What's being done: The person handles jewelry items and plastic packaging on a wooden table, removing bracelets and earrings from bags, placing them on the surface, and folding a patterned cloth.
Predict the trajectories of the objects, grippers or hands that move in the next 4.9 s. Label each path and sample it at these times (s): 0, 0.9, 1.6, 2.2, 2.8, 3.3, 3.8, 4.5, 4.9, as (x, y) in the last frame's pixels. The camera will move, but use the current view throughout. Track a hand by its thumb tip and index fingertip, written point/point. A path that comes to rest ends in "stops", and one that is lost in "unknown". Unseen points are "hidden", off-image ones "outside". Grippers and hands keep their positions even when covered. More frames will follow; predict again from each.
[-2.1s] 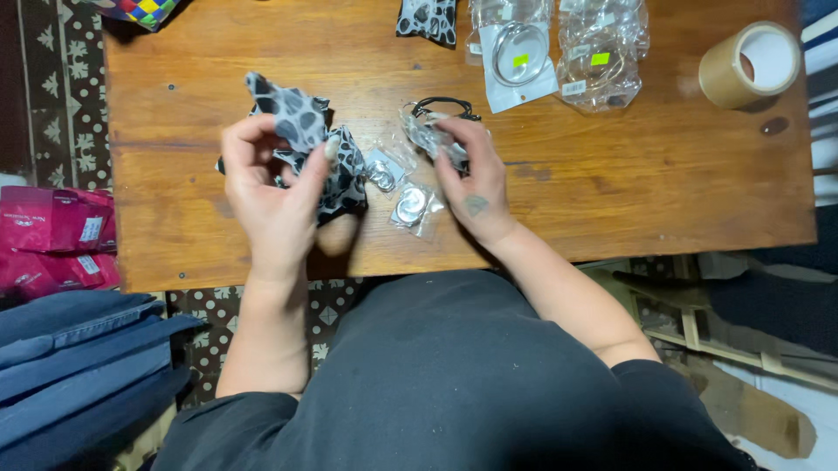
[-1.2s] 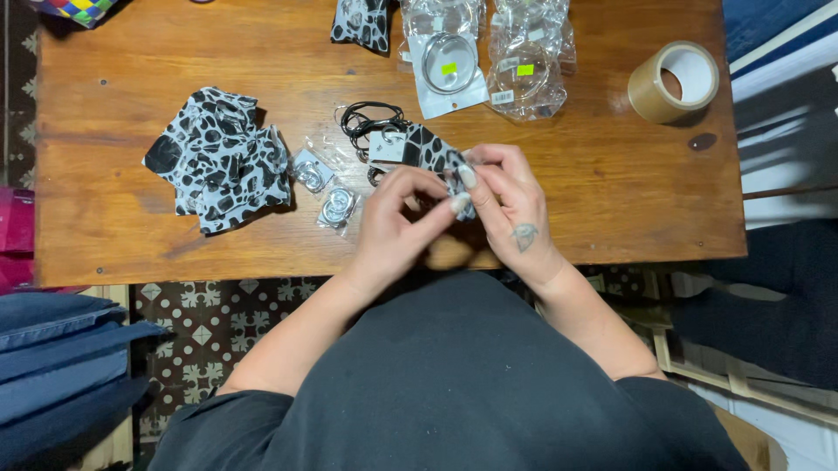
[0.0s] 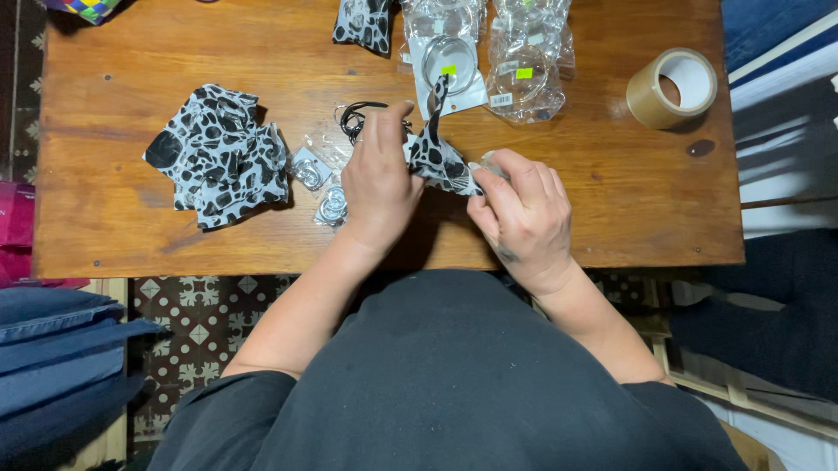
black-and-white patterned plastic bag: (439, 157) (494, 130) (471, 143) (480, 168) (455, 170) (373, 87) (362, 50) stops
clear packet of earrings: (492, 167) (499, 164) (525, 183) (521, 162) hidden hidden hidden hidden hidden
black-and-white patterned plastic bag: hidden hidden hidden hidden hidden hidden hidden (246, 152) (192, 125)
white card with hoop earrings: (387, 145) (387, 145) (387, 145) (387, 145) (387, 145) (387, 145) (387, 145) (398, 144) (416, 127)
left hand: (404, 158)/(410, 109) (459, 142)/(451, 138) (499, 204)/(502, 190) (483, 213)/(464, 155) (453, 207)/(446, 173) (358, 71)/(358, 70) unknown
right hand: (482, 185)/(479, 174) (512, 193)/(535, 183) (494, 183)/(537, 161) (480, 168)/(511, 162) (486, 182)/(486, 168) (496, 128)/(513, 99) (473, 162)/(481, 148) (427, 160)/(420, 149) (455, 135)/(449, 129)

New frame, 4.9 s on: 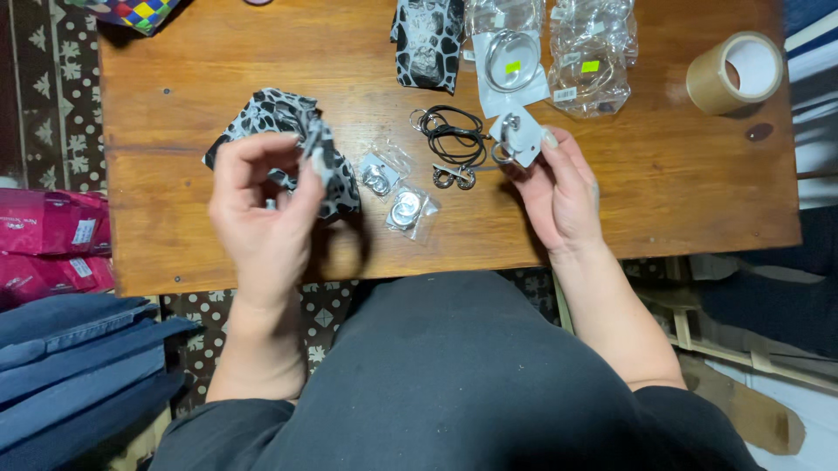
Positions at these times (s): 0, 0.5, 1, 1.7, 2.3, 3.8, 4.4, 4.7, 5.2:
black-and-white patterned plastic bag: (312, 150) (430, 191) (499, 192) (522, 182) (514, 189) (523, 158) (545, 175) (519, 152) (525, 172)
white card with hoop earrings: (517, 136) (521, 200) hidden hidden hidden (562, 200) (570, 198) (559, 195) (529, 191)
left hand: (321, 155)/(294, 138) (446, 173)/(426, 136) (500, 171)/(508, 134) (508, 186)/(506, 136) (493, 190)/(495, 154) (516, 169)/(508, 163) (509, 160)/(504, 154) (522, 171)/(520, 161) (498, 160)/(490, 147)
right hand: (546, 140)/(539, 134) (541, 188)/(535, 183) (520, 211)/(502, 189) (540, 204)/(528, 198) (543, 204)/(541, 203) (542, 199)/(559, 180) (562, 192)/(576, 186) (540, 195)/(557, 186) (517, 224)/(534, 208)

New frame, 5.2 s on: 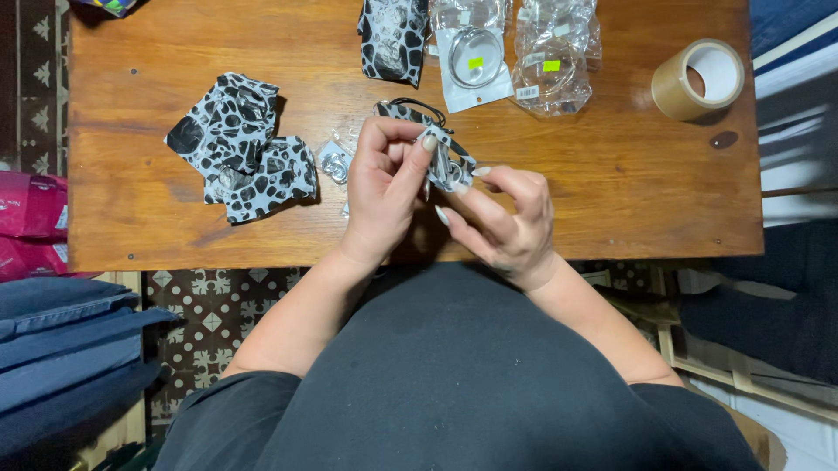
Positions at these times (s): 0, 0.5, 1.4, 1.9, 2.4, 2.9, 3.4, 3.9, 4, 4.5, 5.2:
black-and-white patterned plastic bag: (439, 148) (440, 159) (393, 61) (400, 74) stops
black-and-white patterned plastic bag: (271, 179) (271, 179) (271, 179) (271, 179) (333, 171) (399, 180) (419, 177) (410, 181) (407, 182) (429, 235) (320, 222)
black cord necklace: (416, 107) (416, 107) (403, 146) (421, 165) (420, 157) stops
left hand: (429, 142)/(423, 129) (427, 169)/(391, 139) (388, 46)/(373, 46) (257, 112)/(239, 127) (324, 177)/(317, 183) (395, 197)/(399, 180) (415, 197)/(419, 182) (415, 201)/(413, 183) (419, 205)/(417, 187) (442, 278)/(442, 195) (353, 220)/(285, 176)
right hand: (449, 208)/(462, 191) (481, 170)/(470, 158) (408, 197)/(399, 178) (444, 200)/(445, 180) (439, 217)/(436, 202) (424, 235)/(420, 223) (431, 227)/(425, 211) (431, 227)/(436, 218) (428, 228)/(436, 220) (427, 264)/(435, 252) (360, 218)/(363, 165)

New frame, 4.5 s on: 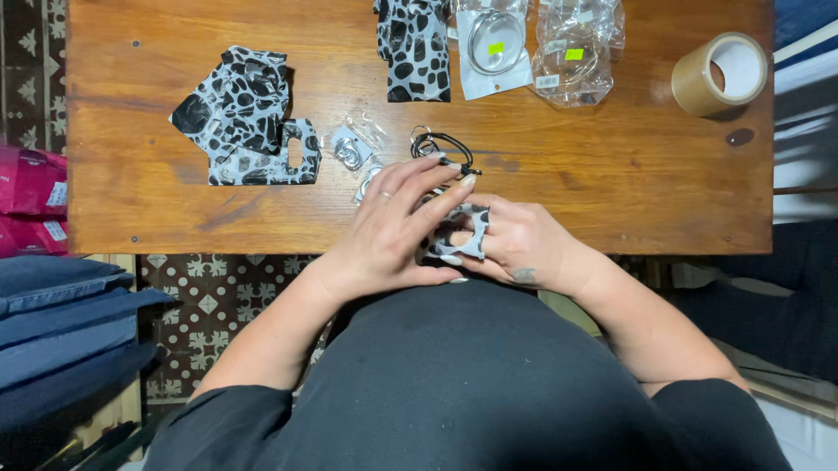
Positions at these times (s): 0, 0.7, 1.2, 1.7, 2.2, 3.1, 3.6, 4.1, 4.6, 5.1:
black-and-white patterned plastic bag: (456, 230) (336, 213) (390, 177) (433, 187) (431, 156) (447, 164) (413, 111) outside hidden hidden
clear packet of large round silver earrings: (368, 184) (374, 182) (442, 173) (458, 159) (474, 147) hidden hidden hidden hidden hidden
left hand: (465, 274)/(470, 191) (371, 211)/(306, 164) (390, 166)/(362, 137) (432, 174)/(413, 134) (471, 222)/(428, 182) (443, 178)/(445, 168) (382, 97)/(381, 84) outside unknown
right hand: (450, 259)/(456, 247) (374, 208)/(379, 154) (456, 162)/(461, 169) (452, 165)/(454, 171) (478, 155)/(469, 153) (463, 186)/(455, 149) (498, 132)/(515, 75) (573, 192)/(589, 166) (470, 173)/(473, 160) (357, 167)/(364, 127)

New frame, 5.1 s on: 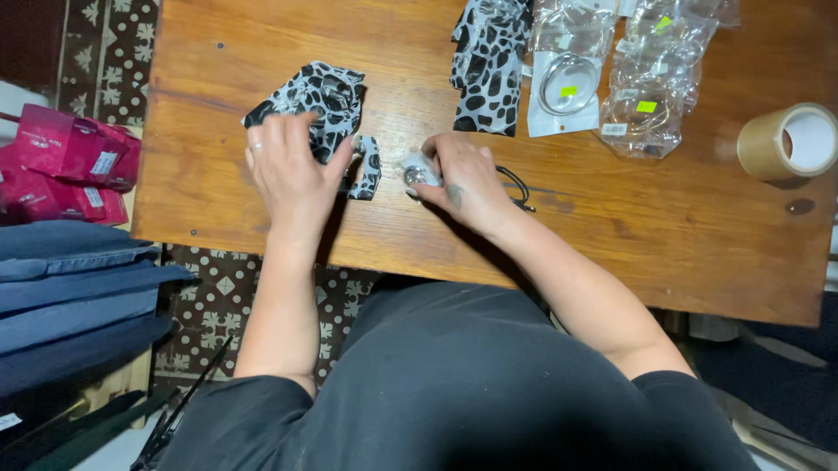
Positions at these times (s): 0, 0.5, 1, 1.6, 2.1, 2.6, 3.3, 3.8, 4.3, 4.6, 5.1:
clear packet of small silver hoop earrings: (419, 171) (492, 191) (534, 204) (547, 215) hidden hidden hidden hidden hidden hidden hidden
black-and-white patterned plastic bag: (327, 102) (342, 94) (485, 143) (507, 159) (503, 195) (486, 203) hidden hidden hidden hidden hidden
black-and-white patterned plastic bag: (264, 111) (264, 111) (264, 111) (264, 111) (264, 111) (264, 111) (264, 111) (347, 84) (452, 172) (491, 201) (519, 212)
black cord necklace: (515, 187) (515, 187) (515, 187) (515, 187) (515, 187) (515, 187) (515, 187) (508, 198) (565, 177) (584, 201) (557, 229)
left hand: (343, 135)/(312, 127) (333, 77)/(323, 90) (508, 189)/(518, 166) (533, 221)/(531, 209) (531, 233)/(525, 228) (492, 219)/(485, 148) unknown
right hand: (414, 192)/(426, 154) (478, 203)/(493, 184) (529, 211)/(516, 201) (536, 214)/(537, 206) (526, 209)/(521, 207) (512, 218)/(509, 200) (578, 225)/(596, 202) (531, 215)/(535, 202) (577, 190)/(590, 182) (606, 185)/(610, 168) (567, 198)/(569, 178)

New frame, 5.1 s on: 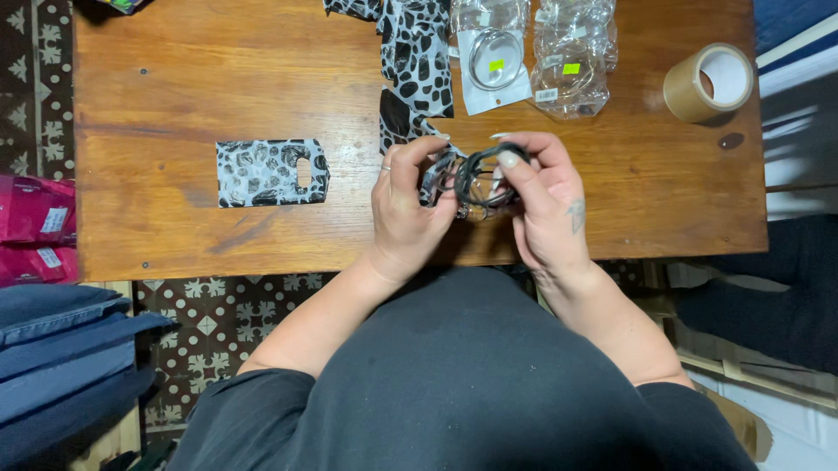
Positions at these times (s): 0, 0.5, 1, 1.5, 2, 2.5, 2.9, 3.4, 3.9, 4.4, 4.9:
black-and-white patterned plastic bag: (422, 147) (442, 148) (469, 137) (476, 162) (462, 161) (481, 160) (483, 181) (463, 139) (475, 135) (470, 164) (477, 151)
black cord necklace: (490, 179) (482, 202) (488, 200) (511, 189) (488, 168) (490, 196) (493, 188) (491, 184) (507, 174) (523, 175) (480, 175)
left hand: (457, 170)/(441, 143) (473, 181)/(459, 143) (443, 159)/(435, 131) (455, 162)/(444, 158) (452, 153)/(438, 149) (472, 171)/(456, 133) (480, 192)/(462, 145) (463, 172)/(454, 169) (479, 185)/(487, 169) (491, 210)/(495, 195) (466, 177)/(459, 164)
right hand: (505, 156)/(505, 138) (477, 174)/(489, 172) (497, 169)/(519, 169) (527, 160)/(539, 145) (521, 168)/(512, 145) (503, 179)/(487, 157) (518, 182)/(492, 171) (497, 199)/(485, 174) (496, 187)/(515, 165) (503, 166)/(543, 137) (490, 181)/(496, 152)

